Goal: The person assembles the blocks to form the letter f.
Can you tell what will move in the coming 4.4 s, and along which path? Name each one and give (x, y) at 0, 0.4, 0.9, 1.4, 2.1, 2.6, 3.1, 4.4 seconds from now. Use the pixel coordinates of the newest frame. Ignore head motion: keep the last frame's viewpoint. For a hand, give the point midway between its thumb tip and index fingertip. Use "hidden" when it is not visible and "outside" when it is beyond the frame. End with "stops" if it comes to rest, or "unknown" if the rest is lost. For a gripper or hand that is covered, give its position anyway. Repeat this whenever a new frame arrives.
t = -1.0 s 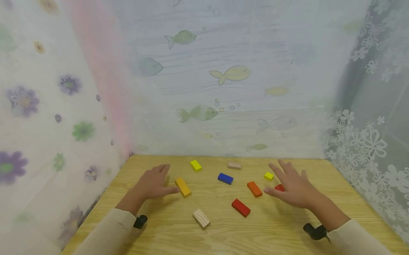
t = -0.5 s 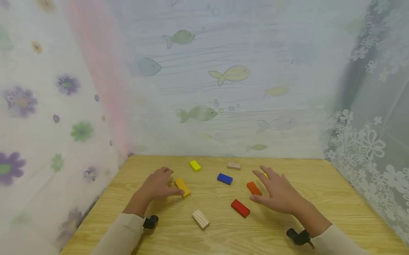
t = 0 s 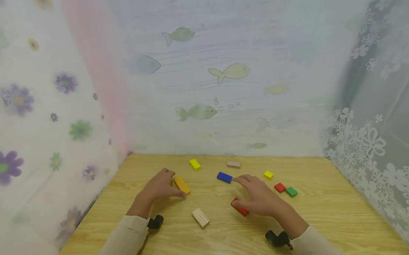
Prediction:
long amber block: (182, 186) (182, 186) (182, 185) (184, 186) (191, 189) (198, 193) (205, 199) (215, 207)
striped natural wood block: (201, 218) (201, 218) (201, 218) (199, 217) (201, 218) (205, 222) (212, 228) (213, 236)
left hand: (179, 184) (179, 189) (179, 191) (182, 191) (188, 191) (195, 196) (202, 200) (212, 207)
right hand: (230, 190) (214, 200) (203, 212) (201, 215) (202, 218) (207, 222) (214, 228) (211, 240)

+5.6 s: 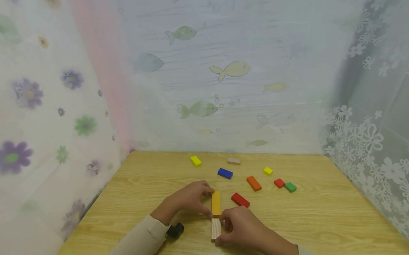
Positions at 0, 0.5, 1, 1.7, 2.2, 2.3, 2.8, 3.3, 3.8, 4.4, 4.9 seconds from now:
right hand: (216, 233) (216, 232) (216, 231) (216, 231) (218, 230) (218, 229) (218, 229) (218, 230) (218, 231) (219, 231) (222, 219)

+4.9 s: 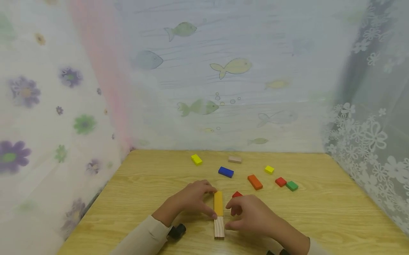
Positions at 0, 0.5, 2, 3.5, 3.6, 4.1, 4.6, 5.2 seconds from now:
long red block: (238, 195) (238, 195) (239, 201) (238, 187) (237, 185) (231, 181) (227, 180) (222, 181)
right hand: (223, 218) (237, 195) (239, 201) (238, 188) (237, 186) (231, 181) (227, 180) (223, 181)

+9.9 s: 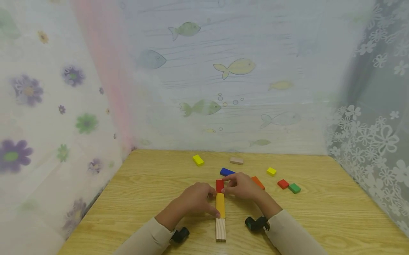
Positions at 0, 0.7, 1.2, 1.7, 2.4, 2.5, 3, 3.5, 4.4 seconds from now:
blue block: (227, 172) (227, 172) (227, 172) (227, 172) (227, 173) (227, 173) (228, 172) (229, 174) (232, 179)
right hand: (220, 186) (220, 186) (221, 181) (224, 169) (226, 173) (226, 173) (226, 174) (228, 175) (232, 180)

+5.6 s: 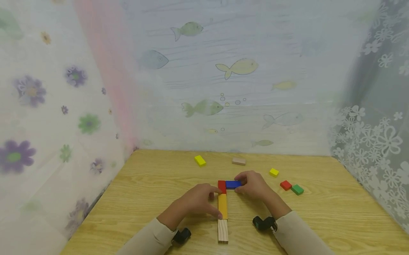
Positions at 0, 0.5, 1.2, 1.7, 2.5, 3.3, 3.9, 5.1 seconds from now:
left hand: (221, 205) (221, 205) (221, 204) (222, 204) (222, 204) (213, 186) (200, 165) (198, 165)

